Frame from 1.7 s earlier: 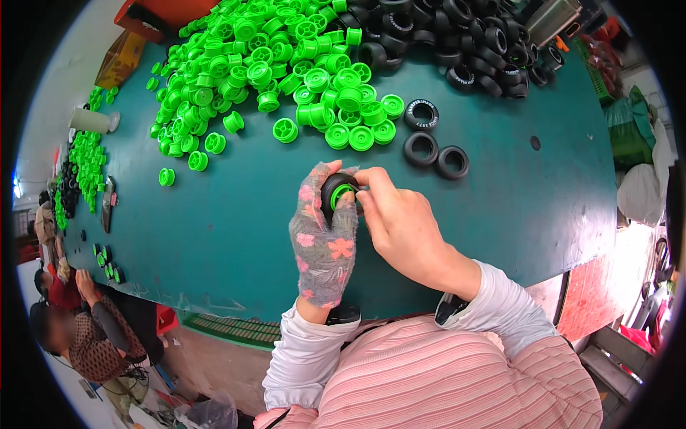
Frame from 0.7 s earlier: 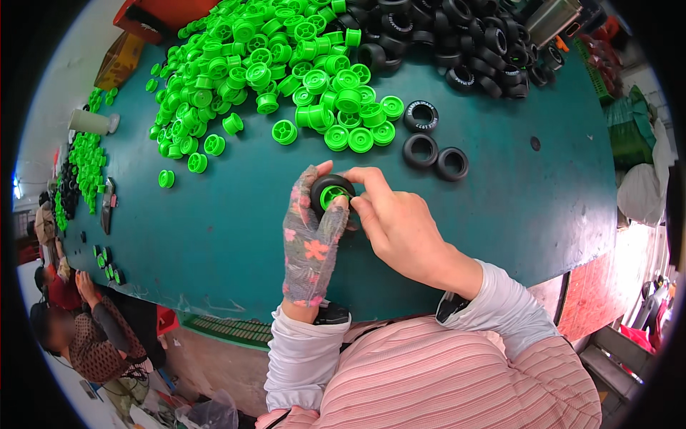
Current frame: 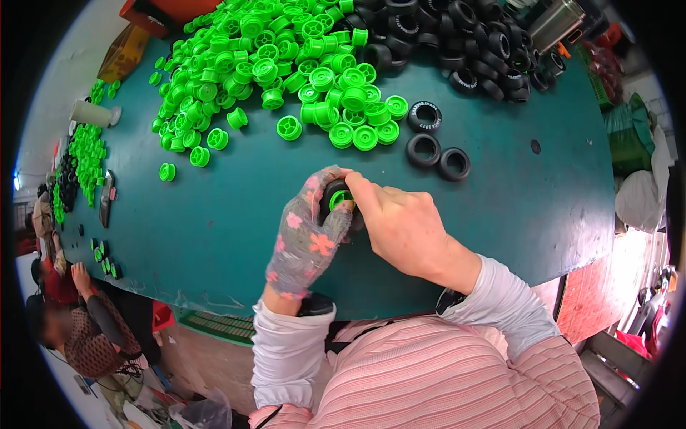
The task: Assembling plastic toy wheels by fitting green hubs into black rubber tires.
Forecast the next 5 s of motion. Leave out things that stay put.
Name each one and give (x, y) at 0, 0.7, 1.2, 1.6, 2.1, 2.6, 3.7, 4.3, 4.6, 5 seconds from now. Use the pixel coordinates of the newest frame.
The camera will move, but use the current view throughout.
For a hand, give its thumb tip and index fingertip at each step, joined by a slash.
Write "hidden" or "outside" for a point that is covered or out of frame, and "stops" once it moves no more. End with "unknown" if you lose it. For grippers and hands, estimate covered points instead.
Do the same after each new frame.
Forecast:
black toy wheel with green hub: (339, 199) (342, 197) (346, 192) (348, 185) (344, 188) (345, 189) (345, 190) (350, 192) stops
yellow-handled metal pick: hidden hidden hidden hidden hidden hidden (391, 189) (397, 195) (402, 185) (405, 184)
left hand: (352, 204)/(346, 176) (356, 203)/(352, 173) (359, 194)/(348, 160) (360, 192)/(343, 158) (351, 195)/(336, 166) (352, 197)/(340, 165) (338, 193)/(344, 182) (338, 193)/(335, 179) (357, 196)/(355, 181) (355, 194)/(357, 183)
right hand: (366, 207)/(356, 175) (370, 205)/(360, 176) (369, 203)/(365, 172) (372, 199)/(369, 167) (379, 201)/(369, 172) (375, 199)/(362, 167) (359, 194)/(362, 186) (362, 204)/(364, 185) (371, 192)/(369, 182) (372, 189)/(370, 181)

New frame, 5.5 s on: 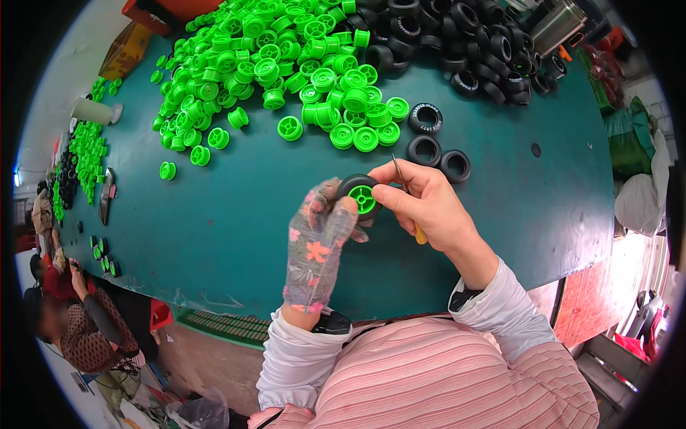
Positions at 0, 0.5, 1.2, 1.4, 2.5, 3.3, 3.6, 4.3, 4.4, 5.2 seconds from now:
black toy wheel with green hub: (359, 196) (358, 200) (365, 219) (365, 219) (364, 208) (354, 202) (362, 207) (366, 210) (362, 206) (359, 205)
left hand: (352, 196)/(352, 183) (365, 212)/(342, 174) (386, 237)/(358, 186) (386, 235)/(357, 188) (351, 207)/(345, 191) (352, 212)/(336, 182) (347, 205)/(341, 186) (357, 209)/(348, 191) (354, 206)/(346, 187) (346, 197)/(340, 185)
right hand: (375, 189)/(370, 184) (371, 202)/(371, 185) (365, 216)/(363, 209) (366, 215)/(362, 203) (366, 206)/(372, 193) (368, 210)/(365, 197) (371, 211)/(369, 195) (367, 211)/(379, 193) (364, 208)/(375, 192) (363, 214)/(374, 195)

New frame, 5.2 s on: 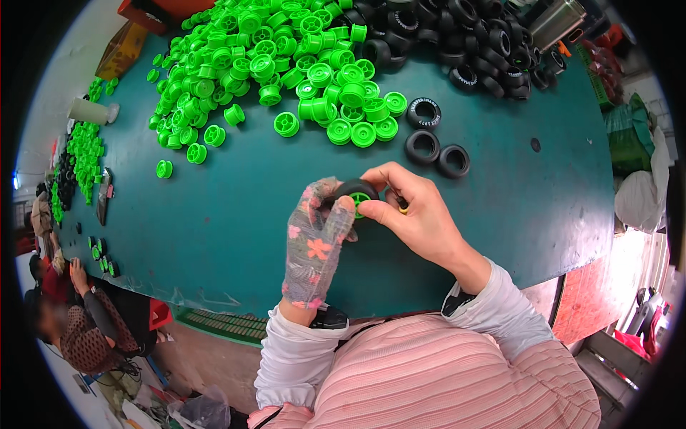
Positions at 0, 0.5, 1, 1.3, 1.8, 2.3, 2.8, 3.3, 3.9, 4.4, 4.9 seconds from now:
black toy wheel with green hub: (357, 201) (356, 197) (355, 192) (357, 199) (357, 203) (353, 215) (353, 228) (267, 241) (237, 251) (216, 257) (216, 257)
yellow-handled metal pick: (399, 204) (404, 191) (411, 207) (409, 207) (408, 209) (407, 212) (399, 218) hidden hidden hidden hidden
black rubber tire: (422, 147) (422, 147) (422, 147) (422, 147) (422, 147) (422, 147) (422, 147) (423, 146) (365, 200) (363, 202) (369, 199)
green plastic hub: (286, 124) (286, 124) (286, 124) (286, 124) (286, 124) (286, 124) (286, 124) (286, 124) (282, 126) (347, 176) (364, 162)
left hand: (343, 192)/(337, 180) (337, 192)/(342, 185) (333, 197)/(337, 186) (342, 201)/(338, 185) (356, 220)/(336, 182) (369, 229)/(340, 177) (332, 228)/(335, 202) (257, 232)/(251, 215) (291, 137)/(279, 102) (356, 217)/(336, 182) (363, 228)/(357, 186)
right hand: (360, 209)/(372, 190) (369, 187)/(367, 185) (377, 186)/(368, 185) (372, 195)/(366, 188) (373, 211)/(367, 183) (367, 211)/(364, 197) (358, 229)/(363, 219) (410, 177)/(425, 157) (376, 203)/(387, 186) (355, 194)/(357, 165) (387, 176)/(375, 153)

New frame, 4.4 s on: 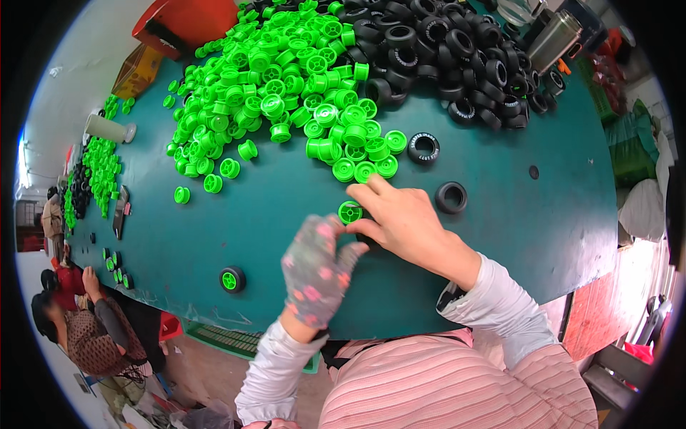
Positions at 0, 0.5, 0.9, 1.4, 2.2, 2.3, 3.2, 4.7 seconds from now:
yellow-handled metal pick: hidden hidden hidden hidden (404, 241) (401, 242) (385, 240) (390, 230)
black rubber tire: (364, 236) (371, 233) (369, 234) (349, 237) (365, 239) (365, 237) (343, 246) (345, 239)
green plastic hub: (350, 212) (366, 199) (386, 204) (365, 241) (370, 243) (369, 240) (343, 249) (345, 243)
left hand: (359, 248)/(340, 218) (366, 258)/(360, 220) (370, 255)/(361, 212) (357, 252)/(343, 212) (383, 248)/(363, 216) (375, 242)/(361, 215) (351, 248)/(340, 227) (340, 241)/(332, 220)
right hand: (358, 227)/(361, 201) (388, 211)/(376, 190) (389, 218)/(394, 192) (372, 256)/(368, 226) (379, 246)/(376, 224) (377, 247)/(375, 224) (351, 250)/(350, 228) (355, 247)/(361, 239)

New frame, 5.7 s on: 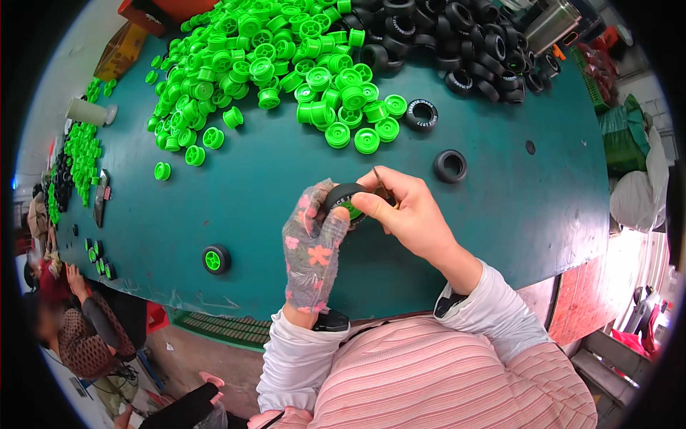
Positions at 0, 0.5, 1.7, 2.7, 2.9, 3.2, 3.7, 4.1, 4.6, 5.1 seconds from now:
yellow-handled metal pick: (388, 195) (385, 199) (396, 197) (404, 204) (401, 199) (409, 202) (407, 195) (406, 199) (409, 196) (403, 212)
black rubber tire: (346, 205) (346, 209) (351, 200) (354, 198) (356, 202) (360, 198) (361, 201) (364, 204) (367, 200) (358, 212)
green plastic hub: (348, 209) (348, 212) (351, 202) (354, 200) (356, 204) (360, 198) (362, 203) (365, 206) (368, 202) (358, 214)
left hand: (344, 210)/(334, 190) (332, 203)/(330, 189) (342, 199)/(349, 188) (339, 200)/(341, 191) (340, 202)/(343, 191) (346, 199)/(350, 187) (349, 204)/(348, 190) (352, 205)/(353, 191) (366, 217)/(362, 196) (344, 204)/(340, 190)
right hand: (354, 204)/(360, 201) (350, 208)/(360, 206) (359, 201)/(370, 197) (368, 197)/(364, 194) (366, 200)/(365, 198) (376, 196)/(372, 193) (372, 196)/(374, 192) (371, 202)/(375, 193) (374, 196)/(377, 188) (368, 215)/(371, 202)

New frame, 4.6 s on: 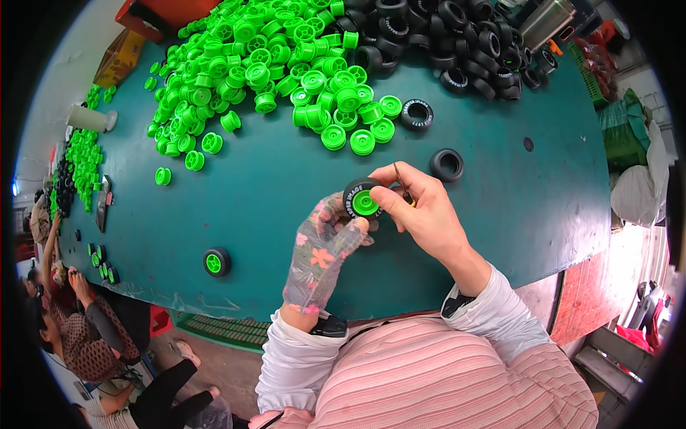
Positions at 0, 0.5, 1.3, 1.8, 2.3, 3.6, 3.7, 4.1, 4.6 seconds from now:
yellow-handled metal pick: (406, 195) (401, 211) (404, 200) (372, 184) (358, 202) hidden hidden hidden hidden
black rubber tire: (364, 199) (356, 212) (362, 213) (337, 198) (334, 203) (339, 201) stops
green plastic hub: (366, 202) (356, 214) (362, 215) (334, 200) (336, 208) (343, 204) stops
left hand: (364, 217)/(360, 196) (341, 204)/(338, 190) (345, 210)/(345, 196) (336, 207)/(324, 171) (346, 207)/(326, 176) (344, 201)/(328, 174) (350, 204)/(331, 174) (352, 200)/(326, 165) (357, 205)/(343, 170)
right hand: (371, 196)/(374, 188) (365, 215)/(369, 201) (366, 210)/(372, 202) (377, 195)/(378, 194) (361, 211)/(369, 209) (361, 206)/(357, 182) (361, 205)/(358, 182) (361, 205)/(359, 178) (364, 211)/(354, 179)

